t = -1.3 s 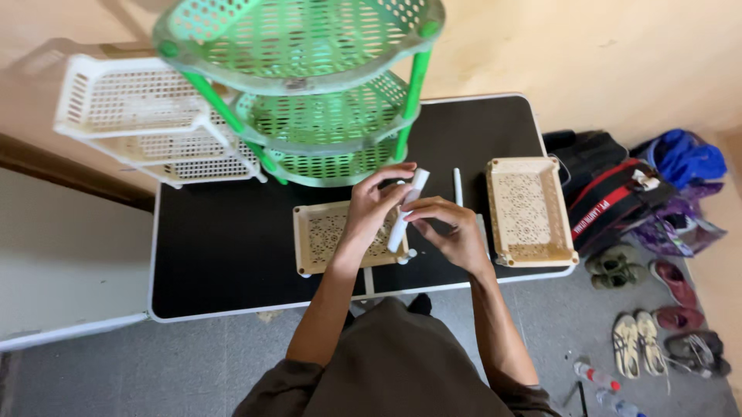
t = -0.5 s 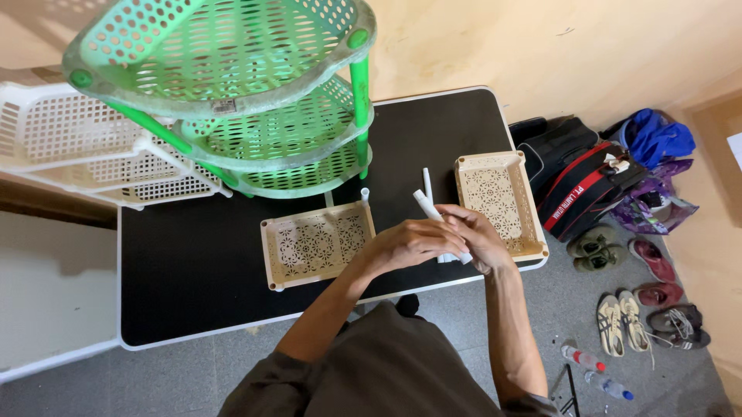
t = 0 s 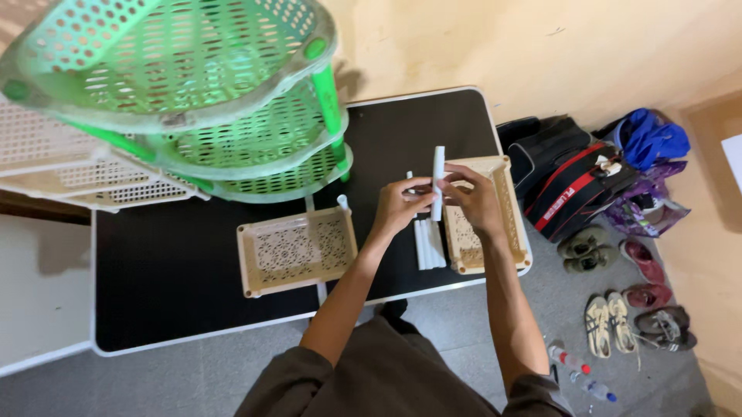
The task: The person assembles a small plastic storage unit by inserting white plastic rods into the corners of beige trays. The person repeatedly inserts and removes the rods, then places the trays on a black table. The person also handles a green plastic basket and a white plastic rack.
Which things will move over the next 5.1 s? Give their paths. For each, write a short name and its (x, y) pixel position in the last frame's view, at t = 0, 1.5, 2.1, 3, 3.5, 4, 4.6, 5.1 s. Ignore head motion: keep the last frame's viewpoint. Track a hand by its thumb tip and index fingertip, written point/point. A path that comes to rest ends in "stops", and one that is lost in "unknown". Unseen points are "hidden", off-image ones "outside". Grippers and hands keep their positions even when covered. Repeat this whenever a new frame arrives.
beige perforated tray with white feet: (297, 251) (297, 251) (297, 251) (297, 251) (297, 251) (301, 256) (273, 251) (265, 248)
white plastic rod: (437, 184) (417, 181) (415, 183) (383, 221) (350, 261) stops
white plastic rod: (355, 272) (355, 272) (355, 272) (355, 272) (355, 272) (365, 270) (362, 265) (364, 254)
white plastic rod: (343, 203) (343, 203) (343, 203) (343, 203) (343, 203) (350, 205) (332, 170) (322, 151)
white plastic rod: (410, 189) (407, 191) (405, 192) (378, 221) (348, 253) stops
left hand: (434, 197)/(434, 181) (413, 203)/(406, 192) (410, 205)/(398, 193) (286, 206)/(275, 190) (249, 252)/(241, 237) (248, 260)/(228, 250) (206, 272)/(205, 272) (189, 274)/(190, 272)
right hand: (440, 183)/(441, 167) (412, 195)/(416, 191) (407, 196)/(413, 195) (363, 179)/(366, 163) (368, 234)/(369, 221) (343, 246)/(349, 237) (353, 240)/(346, 222) (332, 255)/(335, 245)

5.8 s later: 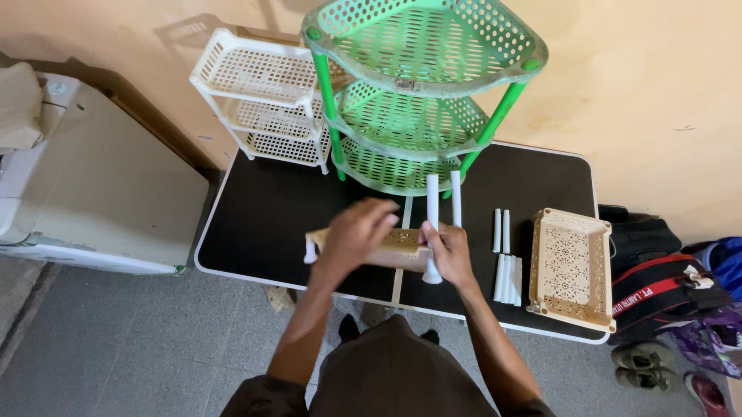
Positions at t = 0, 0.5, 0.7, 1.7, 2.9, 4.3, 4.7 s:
beige perforated tray with white feet: (388, 248) (351, 235) (371, 241) (398, 254) (403, 244) (395, 239) (393, 239)
white plastic rod: (432, 202) (434, 202) (431, 212) (441, 223) (462, 203) (450, 226) (446, 226)
white plastic rod: (456, 199) (454, 217) (453, 251) (448, 300) (444, 309) (338, 257) (339, 253)
left hand: (390, 220)/(390, 211) (412, 236)/(393, 237) (402, 233)/(391, 235) (417, 235)/(410, 216) (390, 222)/(390, 208) (350, 218)/(346, 203) (350, 216)/(348, 203)
right hand: (428, 225)/(424, 241) (430, 220)/(428, 220) (430, 245)/(426, 212) (420, 232)/(427, 221) (450, 208)/(459, 196) (443, 224)/(448, 221) (438, 225)/(444, 221)

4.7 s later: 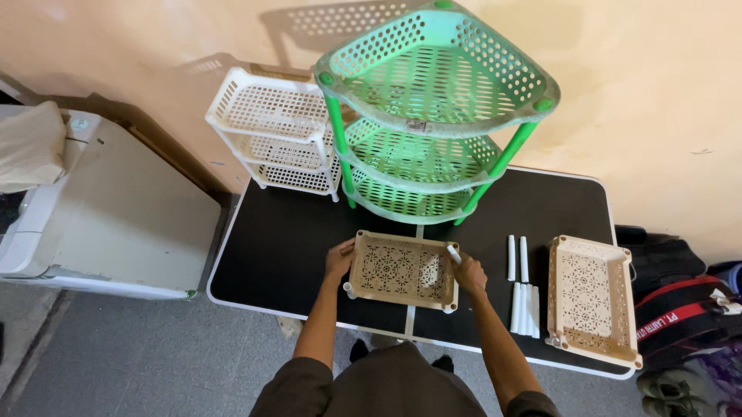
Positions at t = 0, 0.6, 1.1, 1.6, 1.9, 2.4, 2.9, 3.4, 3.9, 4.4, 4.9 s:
white plastic rod: (524, 259) (524, 259) (524, 259) (524, 259) (524, 259) (524, 259) (524, 259) (520, 253) (520, 255) (523, 253) (535, 249)
white plastic rod: (457, 257) (446, 225) (439, 240) (473, 250) (518, 267) (549, 250) (535, 257) (526, 253) (527, 254) (530, 253) (541, 250)
white plastic rod: (511, 258) (511, 258) (511, 258) (511, 258) (511, 258) (511, 258) (515, 255) (515, 253) (514, 255) (515, 254) (526, 250)
left hand: (360, 249)/(358, 236) (366, 228)/(370, 231) (427, 242)/(439, 239) (459, 258)/(462, 239) (513, 264)/(524, 258) (547, 250)/(544, 243) (517, 252)/(507, 239) (513, 255)/(512, 243) (515, 256)/(509, 245) (516, 255)/(509, 245) (528, 247)/(524, 236)
right hand: (449, 258)/(455, 253) (454, 224)/(442, 210) (439, 259)/(433, 243) (490, 256)/(485, 242) (520, 275)/(520, 253) (549, 253)/(554, 246) (532, 261)/(536, 256) (527, 260)/(529, 259) (526, 262)/(528, 262) (529, 262)/(528, 264) (539, 247)/(538, 251)

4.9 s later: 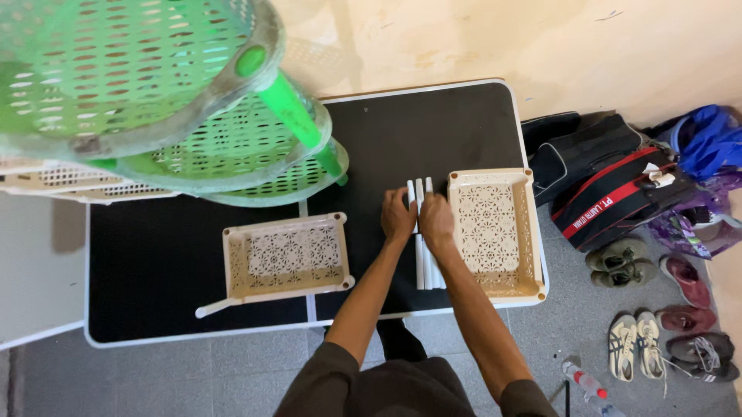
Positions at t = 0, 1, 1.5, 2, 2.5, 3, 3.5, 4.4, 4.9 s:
beige perforated tray with white feet: (288, 258) (288, 258) (287, 260) (257, 256) (262, 249) (252, 265) (238, 306) (228, 347) (240, 319)
white plastic rod: (420, 204) (370, 247) stops
white plastic rod: (429, 200) (388, 242) stops
white plastic rod: (213, 307) (213, 307) (215, 309) (154, 337) (134, 326) (126, 316) (206, 303) (231, 301) (233, 299)
white plastic rod: (412, 206) (352, 255) stops
left hand: (415, 201)/(407, 190) (180, 323)/(156, 303) (218, 308)/(207, 290) (161, 319)/(149, 307) (133, 317)/(118, 306) (118, 327)/(121, 331) (201, 296)/(194, 287) (185, 333)/(176, 314) (214, 319)/(196, 298)
right hand: (426, 198)/(427, 202) (324, 249)/(328, 239) (322, 256)/(327, 254) (319, 270)/(305, 236) (320, 262)/(314, 244) (298, 282)/(304, 258) (197, 310)/(198, 281) (231, 315)/(246, 287) (215, 314)/(230, 290)

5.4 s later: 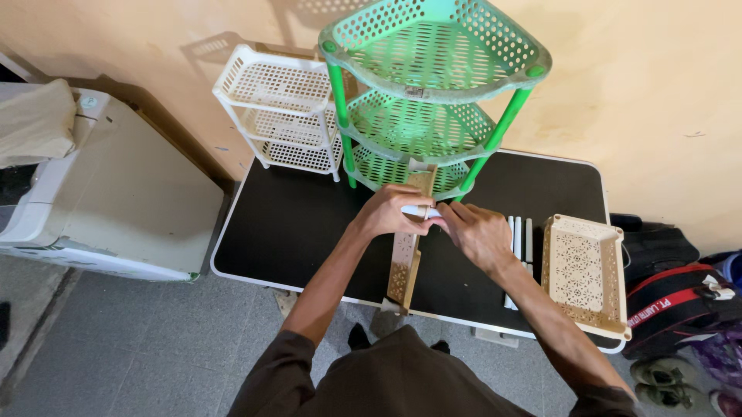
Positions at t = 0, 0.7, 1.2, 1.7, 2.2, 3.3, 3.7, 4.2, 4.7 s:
beige perforated tray with white feet: (408, 246) (407, 248) (405, 257) (417, 247) (435, 238) (409, 254) stops
white plastic rod: (452, 215) (459, 221) (467, 211) (469, 213) (445, 200) (403, 220) (438, 189) (436, 210) (504, 226)
left hand: (429, 224)/(431, 203) (428, 223)/(432, 208) (399, 212)/(403, 197) (399, 204)/(401, 180) (373, 231)/(369, 231) (362, 249)/(353, 244) (404, 212)/(407, 222) (424, 196)/(434, 193) (500, 243)/(514, 232)
right hand: (434, 222)/(445, 210) (444, 224)/(451, 221) (460, 218)/(469, 208) (463, 213)/(468, 191) (446, 203)/(437, 186) (405, 220)/(400, 207) (442, 187)/(431, 181) (435, 225)/(431, 207) (514, 226)/(502, 215)

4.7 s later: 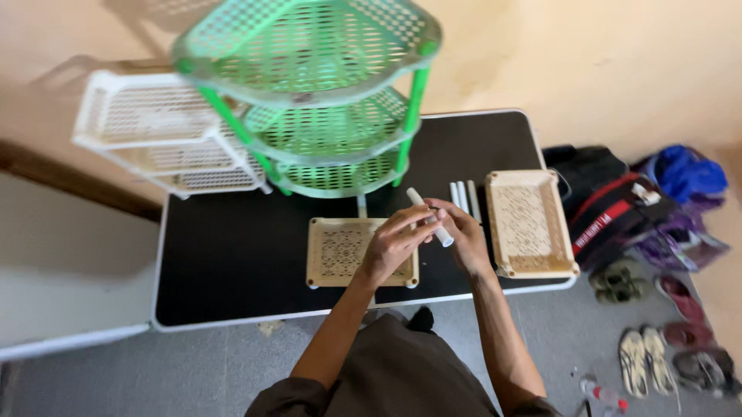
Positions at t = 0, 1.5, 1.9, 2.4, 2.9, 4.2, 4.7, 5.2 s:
white plastic rod: (474, 202) (474, 202) (474, 202) (463, 200) (463, 200) (460, 207) stops
white plastic rod: (430, 217) (472, 196) (478, 195) (469, 199) (471, 198) (469, 207) stops
left hand: (431, 235)/(440, 223) (453, 203)/(446, 200) (454, 203)/(448, 198) (456, 201)/(448, 197) (456, 203)/(448, 199) (312, 244)/(311, 239) (322, 254)/(300, 230) (303, 255)/(293, 227)
right hand: (440, 214)/(428, 204) (455, 210)/(465, 205) (459, 203)/(476, 188) (459, 209)/(472, 195) (458, 208)/(475, 194) (392, 233)/(390, 227) (390, 244)/(407, 219) (407, 238)/(413, 205)

